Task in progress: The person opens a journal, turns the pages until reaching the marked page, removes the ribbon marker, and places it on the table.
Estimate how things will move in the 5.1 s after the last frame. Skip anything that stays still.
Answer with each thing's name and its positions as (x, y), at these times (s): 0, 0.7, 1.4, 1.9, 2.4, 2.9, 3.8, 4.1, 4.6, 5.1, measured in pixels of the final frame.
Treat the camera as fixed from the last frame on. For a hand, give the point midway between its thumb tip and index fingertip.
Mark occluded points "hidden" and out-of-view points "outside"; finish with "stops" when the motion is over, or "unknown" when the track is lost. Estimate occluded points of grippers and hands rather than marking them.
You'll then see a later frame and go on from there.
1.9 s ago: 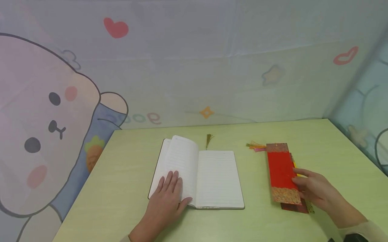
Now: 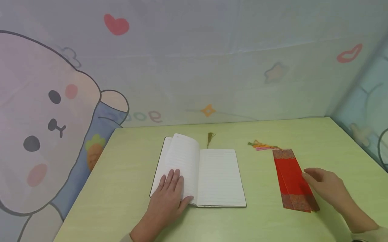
right hand: (295, 170) (269, 167) (249, 171) (238, 179) (232, 182) (230, 183) (223, 188) (223, 187) (226, 177) (231, 169)

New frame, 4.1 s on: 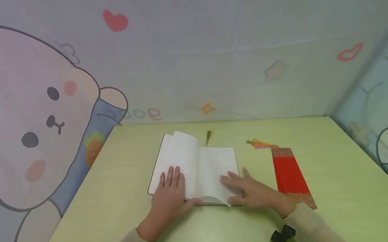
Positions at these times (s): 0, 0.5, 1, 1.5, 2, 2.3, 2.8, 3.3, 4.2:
left hand: (190, 183) (189, 181) (185, 175) (186, 175) (189, 178) (189, 179) (188, 179) (188, 180) (193, 184)
right hand: (221, 185) (225, 175) (230, 167) (229, 171) (227, 178) (228, 180) unknown

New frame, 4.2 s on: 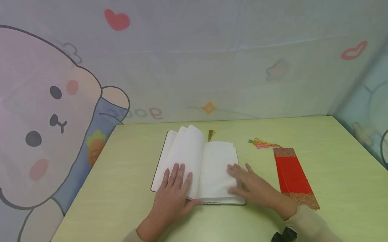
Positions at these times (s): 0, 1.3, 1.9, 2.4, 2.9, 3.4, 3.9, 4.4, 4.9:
left hand: (195, 183) (191, 180) (187, 174) (189, 174) (190, 177) (188, 178) (190, 180) (189, 181) (188, 183)

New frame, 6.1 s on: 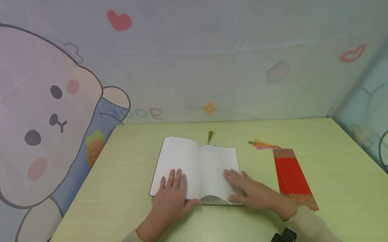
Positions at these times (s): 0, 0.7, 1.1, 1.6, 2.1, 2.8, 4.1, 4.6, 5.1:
cream bookmark with olive tassel: (210, 199) (210, 199) (210, 199) (210, 199) (210, 199) (210, 199) (209, 173) stops
left hand: (191, 184) (192, 179) (190, 178) (186, 175) (190, 176) (186, 180) stops
right hand: (223, 182) (224, 178) (228, 172) (227, 174) unknown

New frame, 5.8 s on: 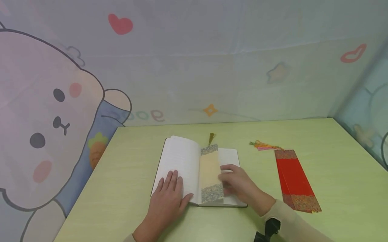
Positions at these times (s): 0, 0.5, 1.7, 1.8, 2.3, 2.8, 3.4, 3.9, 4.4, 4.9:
cream bookmark with olive tassel: (211, 173) (217, 170) (233, 167) (234, 167) (243, 167) (254, 170) (267, 170) (280, 173) (292, 177) (295, 177)
right hand: (216, 169) (221, 166) (239, 165) (240, 165) (248, 166) (258, 168) (271, 168) (283, 171) (295, 174) (299, 174)

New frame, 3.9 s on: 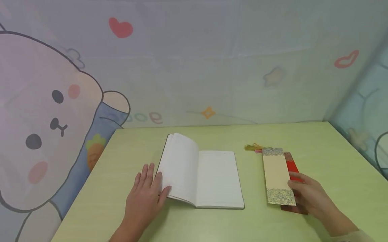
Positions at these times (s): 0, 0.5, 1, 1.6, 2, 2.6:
brown journal with lined white pages: (198, 177) (198, 176) (200, 177) (200, 177) (206, 177) (219, 176)
cream bookmark with olive tassel: (277, 175) (288, 178) (291, 179) stops
left hand: (164, 176) (156, 174) (144, 176) (146, 180) (177, 183) (204, 199)
right hand: (280, 173) (291, 176) (295, 176) (296, 176) (291, 173) (286, 168)

